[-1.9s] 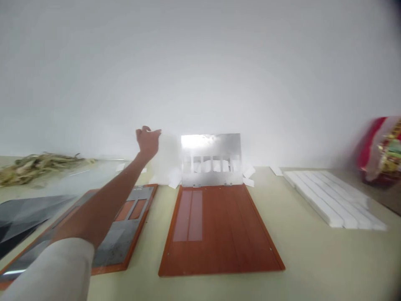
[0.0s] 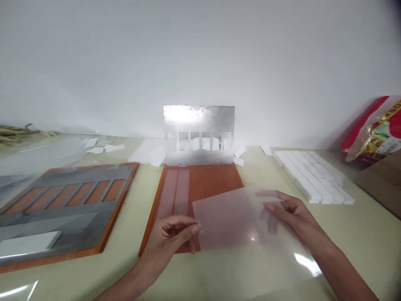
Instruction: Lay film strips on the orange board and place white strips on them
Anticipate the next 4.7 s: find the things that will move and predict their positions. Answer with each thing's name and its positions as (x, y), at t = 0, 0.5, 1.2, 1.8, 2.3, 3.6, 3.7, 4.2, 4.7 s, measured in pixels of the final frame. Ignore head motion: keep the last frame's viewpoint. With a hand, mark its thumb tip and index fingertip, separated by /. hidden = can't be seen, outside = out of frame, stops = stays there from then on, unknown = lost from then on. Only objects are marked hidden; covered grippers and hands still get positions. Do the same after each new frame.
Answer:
frosted translucent film sheet: (232, 232) (212, 208) (219, 211) (221, 210) (222, 212) (199, 207) (192, 211) stops
left hand: (199, 227)/(198, 230) (190, 216)/(189, 213) (216, 248)/(216, 256) (219, 250)/(225, 264) (217, 266)/(211, 249) (213, 255)/(224, 254) (212, 256)/(225, 254) (212, 257)/(225, 255) (201, 274)/(226, 256)
right hand: (265, 204)/(257, 201) (242, 261)/(244, 225) (237, 241)/(222, 232) (231, 255)/(220, 238) (232, 258)/(220, 253) (230, 258)/(224, 243) (230, 263)/(222, 246) (227, 264)/(220, 247) (230, 242)/(226, 252)

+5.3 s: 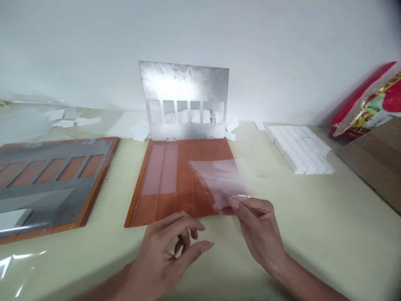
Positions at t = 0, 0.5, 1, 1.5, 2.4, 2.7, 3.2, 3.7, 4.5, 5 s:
frosted translucent film sheet: (224, 182) (213, 185) (207, 181) (204, 181) (213, 175) (227, 167) (217, 186) (218, 185) (230, 199) (268, 219)
narrow translucent film strip: hidden hidden hidden hidden hidden hidden hidden hidden (196, 163) (187, 149)
left hand: (205, 241)/(204, 234) (205, 221)/(210, 227) (201, 223)/(210, 228) (197, 229)/(214, 229) (204, 230)/(208, 240) (197, 228)/(198, 235) (208, 225)/(207, 225) (199, 221)/(204, 201) (193, 150)/(189, 150) (189, 128)/(182, 129)
right hand: (231, 205)/(226, 203) (216, 214)/(214, 221) (218, 220)/(231, 236) (216, 233)/(208, 222) (236, 194)/(234, 202) (250, 175)/(246, 182) (221, 206)/(217, 216) (220, 213)/(215, 221) (225, 242)/(217, 209) (260, 271)/(250, 236)

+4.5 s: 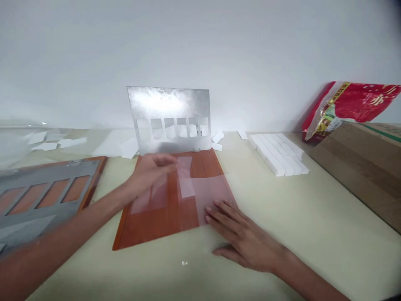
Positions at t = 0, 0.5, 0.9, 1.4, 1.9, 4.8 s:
frosted translucent film sheet: (219, 207) (255, 223) (254, 230) (254, 230) (254, 230) hidden
narrow translucent film strip: (185, 176) (177, 163) (185, 158) (173, 179) (175, 183) (172, 183)
left hand: (181, 165)/(178, 164) (177, 144)/(171, 145) (191, 149)/(186, 147) (174, 150)/(170, 150) (177, 160)/(173, 162) (213, 288)/outside
right hand: (217, 252)/(208, 219) (253, 278)/(241, 242) (244, 226)/(243, 188) (182, 200)/(185, 205) (183, 197)/(185, 202) unknown

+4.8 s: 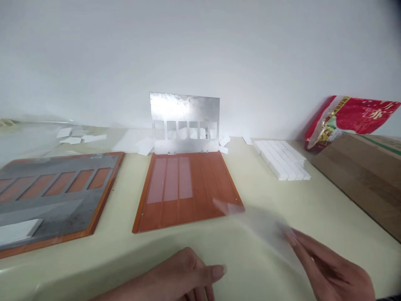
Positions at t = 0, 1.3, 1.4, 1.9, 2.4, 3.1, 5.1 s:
frosted translucent film sheet: hidden (215, 207) (215, 206) (216, 201) (222, 206) (221, 193) (214, 214)
clear glossy backing film: hidden (193, 215) (192, 215) hidden hidden hidden (186, 225)
left hand: (223, 265)/outside (209, 252)/(213, 248) (209, 248)/(210, 251) (206, 247)/(214, 231) (204, 212)/(205, 218) (209, 224)/(210, 223) unknown

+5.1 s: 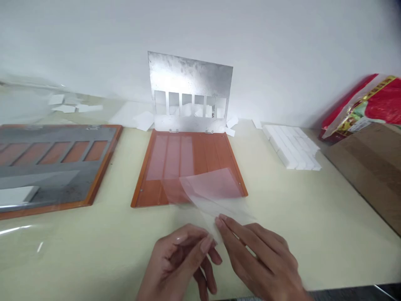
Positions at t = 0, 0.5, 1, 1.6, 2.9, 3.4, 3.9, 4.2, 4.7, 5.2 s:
frosted translucent film sheet: (216, 196) (206, 188) (199, 186) (195, 187) (207, 188) (195, 193) (192, 212) (184, 214) (193, 211) (195, 217)
clear glossy backing film: (185, 205) (182, 200) (176, 195) (172, 197) hidden hidden hidden hidden hidden hidden
right hand: (232, 241)/(219, 227) (222, 238)/(216, 228) (229, 247)/(213, 235) (225, 246)/(213, 233) (232, 198)/(228, 202) (223, 173)/(220, 177) (171, 197)/(170, 202) (196, 200)/(203, 206) (223, 236)/(227, 257) (225, 251)/(229, 263)

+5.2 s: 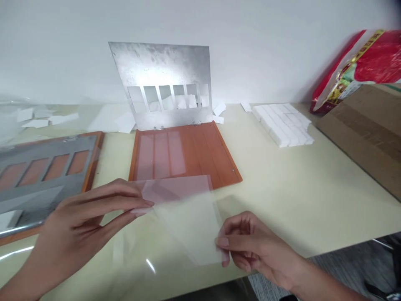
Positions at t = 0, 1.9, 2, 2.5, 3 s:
frosted translucent film sheet: (185, 214) (182, 137) (186, 157) (194, 157) (198, 142)
left hand: (138, 210)/(148, 213) (185, 80)/(185, 86) (192, 105)/(192, 109) (177, 128)/(187, 126) (181, 133)/(186, 138)
right hand: (218, 242)/(226, 251) (310, 134)/(288, 106) (264, 119)/(244, 93) (219, 133)/(206, 136) (237, 125)/(231, 126)

